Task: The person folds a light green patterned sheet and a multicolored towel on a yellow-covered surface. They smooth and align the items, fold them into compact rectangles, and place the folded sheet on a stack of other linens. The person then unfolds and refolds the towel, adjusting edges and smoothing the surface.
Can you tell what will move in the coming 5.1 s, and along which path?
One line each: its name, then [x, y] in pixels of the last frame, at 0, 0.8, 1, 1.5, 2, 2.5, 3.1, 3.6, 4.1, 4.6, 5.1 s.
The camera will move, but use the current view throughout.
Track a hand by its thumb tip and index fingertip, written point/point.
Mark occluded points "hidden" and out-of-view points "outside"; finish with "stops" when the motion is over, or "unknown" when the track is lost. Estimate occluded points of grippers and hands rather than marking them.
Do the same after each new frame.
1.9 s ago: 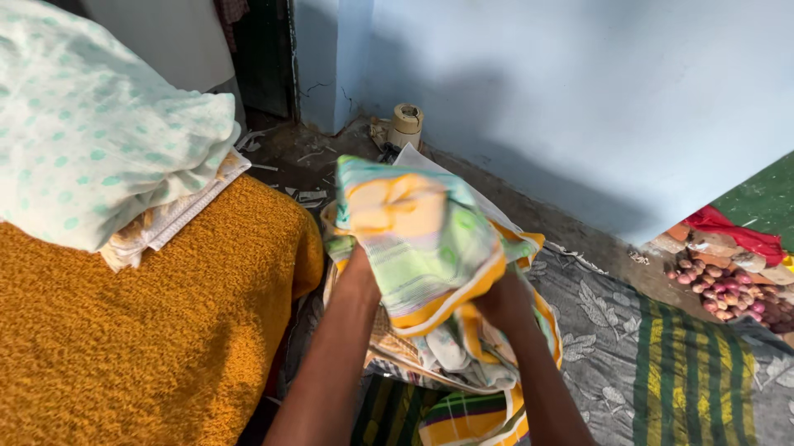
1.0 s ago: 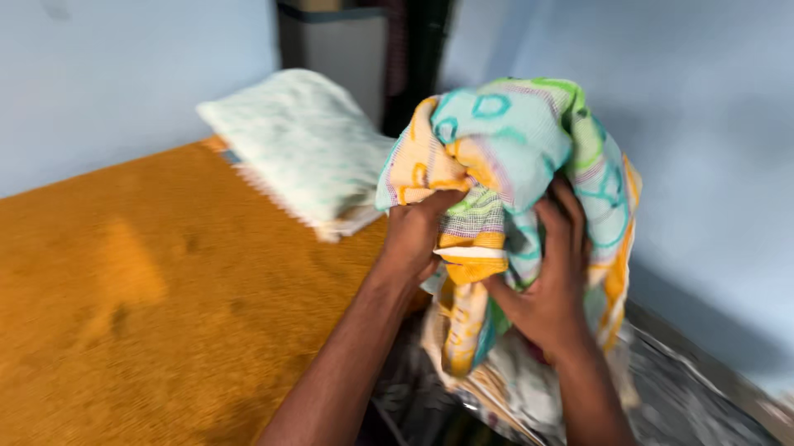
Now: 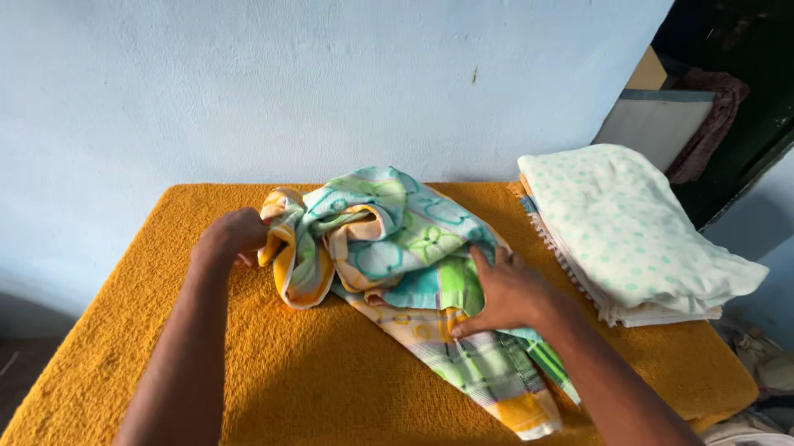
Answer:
multicolored striped towel with apple pattern: [409, 260] [402, 210] [385, 221] [399, 218] [397, 215] [404, 202] [384, 189] [396, 217] [388, 206] [393, 213] [440, 214]
left hand: [276, 232]/[261, 241] [346, 226]/[353, 194] [324, 200]/[330, 190] [307, 186]/[282, 170] [306, 228]/[311, 149] [313, 192]/[303, 179] [235, 180]/[243, 160] [346, 212]/[347, 205] [274, 195]/[236, 165] [273, 178]/[275, 182] [250, 184]/[246, 174]
right hand: [464, 328]/[474, 243] [463, 225]/[470, 190] [443, 233]/[435, 177] [531, 182]/[528, 143] [424, 229]/[422, 186] [478, 203]/[495, 191] [507, 191]/[489, 182] [427, 247]/[429, 211] [519, 176]/[519, 162] [388, 225]/[385, 178] [511, 155]/[506, 168]

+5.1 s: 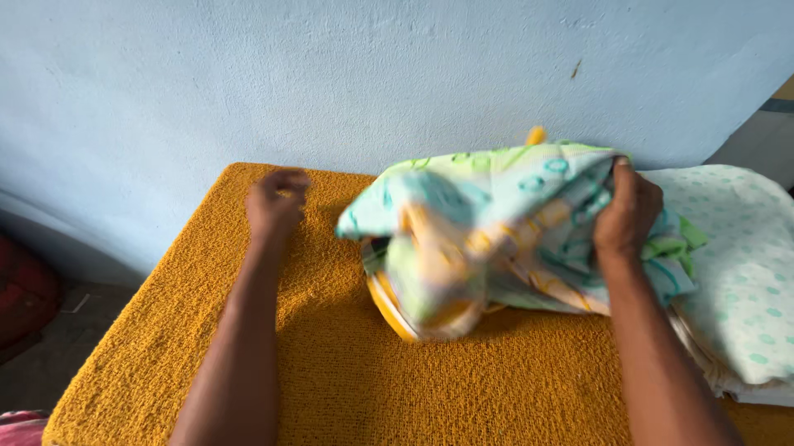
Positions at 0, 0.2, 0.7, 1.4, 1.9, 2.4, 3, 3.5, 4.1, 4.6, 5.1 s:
multicolored striped towel with apple pattern: [509, 229] [512, 248] [464, 221] [496, 212] [516, 234] [444, 252] [384, 279] [391, 269] [361, 313] [333, 284] [324, 265]
left hand: [309, 176]/[305, 163] [378, 216]/[370, 213] [269, 159]/[264, 139] [374, 199]/[357, 175] [420, 236]/[425, 198] [132, 177]/[173, 183] [156, 209]/[77, 195] [52, 260]/[65, 250] [129, 305]/[87, 295] [34, 322]/[7, 297] [18, 365]/outside
right hand: [609, 173]/[598, 187] [559, 204]/[550, 192] [529, 198]/[539, 174] [471, 236]/[464, 219] [567, 195]/[544, 187] [457, 264]/[454, 301] [323, 233]/[330, 196] [288, 284]/[283, 273] [296, 247]/[291, 213] [308, 181]/[299, 173] [308, 178]/[317, 155]

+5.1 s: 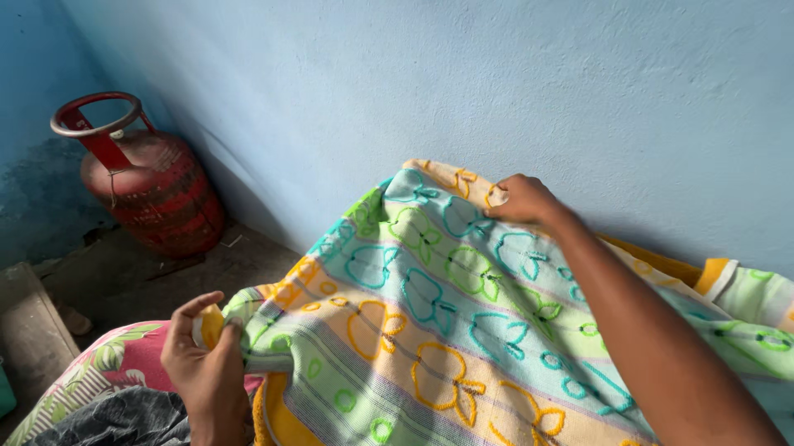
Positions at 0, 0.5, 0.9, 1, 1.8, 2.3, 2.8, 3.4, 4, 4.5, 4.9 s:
multicolored striped towel with apple pattern: [496, 310] [483, 303] [497, 317] [503, 306] [535, 328] [544, 323] [513, 305] [616, 363] [633, 383] [678, 404] [696, 429]
left hand: [234, 318]/[217, 297] [196, 328]/[158, 312] [373, 229]/[357, 205] [394, 210]/[366, 186] [507, 237]/[509, 216] [638, 309]/[645, 282] [622, 289]/[627, 276] [651, 322]/[645, 317] [674, 321]/[665, 300] [707, 258]/[719, 220] outside
right hand: [486, 209]/[497, 186] [476, 183]/[484, 176] [468, 190]/[470, 174] [474, 160]/[477, 138] outside outside outside/[773, 322] outside outside outside outside

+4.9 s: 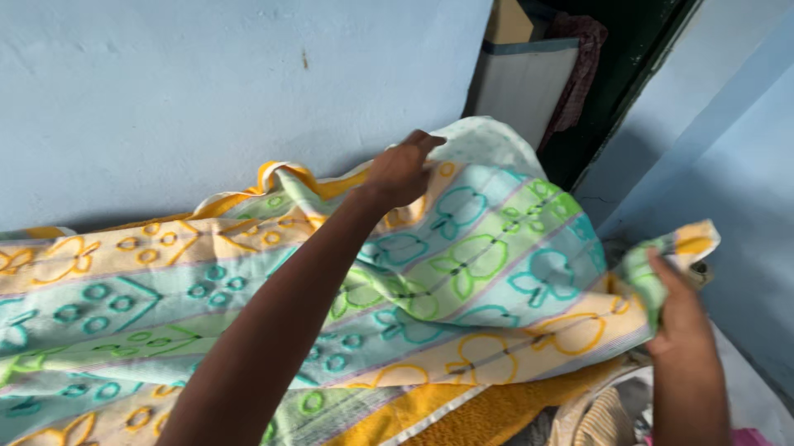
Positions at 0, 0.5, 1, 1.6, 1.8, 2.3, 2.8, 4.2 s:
multicolored striped towel with apple pattern: [341, 310] [424, 272] [308, 309] [244, 357] [222, 369] [225, 380] [239, 373] [252, 339]
left hand: [417, 173]/[433, 152] [491, 85]/[501, 64] [467, 207]/[474, 185] outside outside outside [159, 385]/[146, 352] outside
right hand: [643, 259]/[630, 255] [772, 291]/outside [650, 335]/[684, 325] [387, 428]/[380, 413] [405, 432]/[383, 418] [477, 430]/[439, 412] [343, 337]/[331, 321] [108, 288]/[107, 256]

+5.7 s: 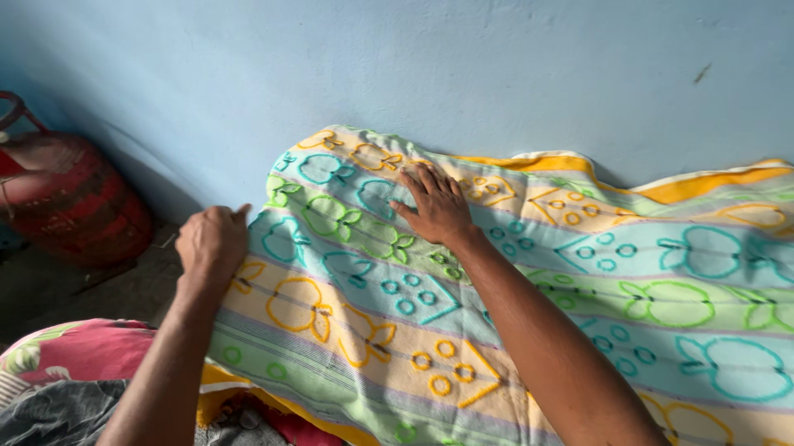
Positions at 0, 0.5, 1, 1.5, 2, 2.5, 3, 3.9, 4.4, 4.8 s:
multicolored striped towel with apple pattern: [509, 291] [510, 288] [508, 290] [512, 293] [519, 278] [531, 271] [520, 271] [588, 305] [606, 310] [657, 324]
left hand: [255, 209]/[237, 229] [232, 219]/[212, 237] [414, 224]/[389, 190] [654, 253]/[634, 211] [716, 268]/[689, 221] outside outside outside outside outside
right hand: [396, 208]/[406, 173] [462, 218]/[475, 186] [513, 282]/[535, 234] [680, 345]/[733, 310] outside outside outside outside outside outside

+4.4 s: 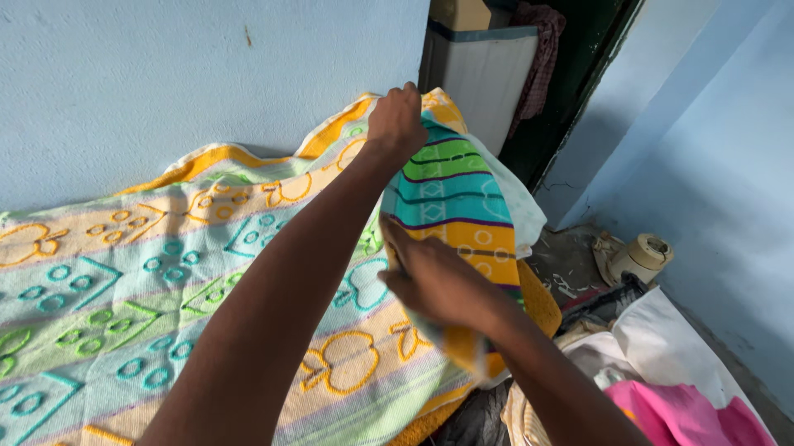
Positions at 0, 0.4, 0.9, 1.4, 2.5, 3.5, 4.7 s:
multicolored striped towel with apple pattern: [267, 291] [311, 276] [351, 259] [355, 248] [103, 345] [42, 379] [21, 385]
left hand: [413, 126]/[411, 101] [436, 116]/[427, 91] [430, 80]/[414, 75] [405, 69]/[394, 62] outside outside [217, 216]/[248, 204]
right hand: [382, 275]/[384, 210] [385, 283]/[387, 222] [378, 285]/[383, 225] [362, 312]/[362, 248] outside outside [231, 327]/[268, 304]

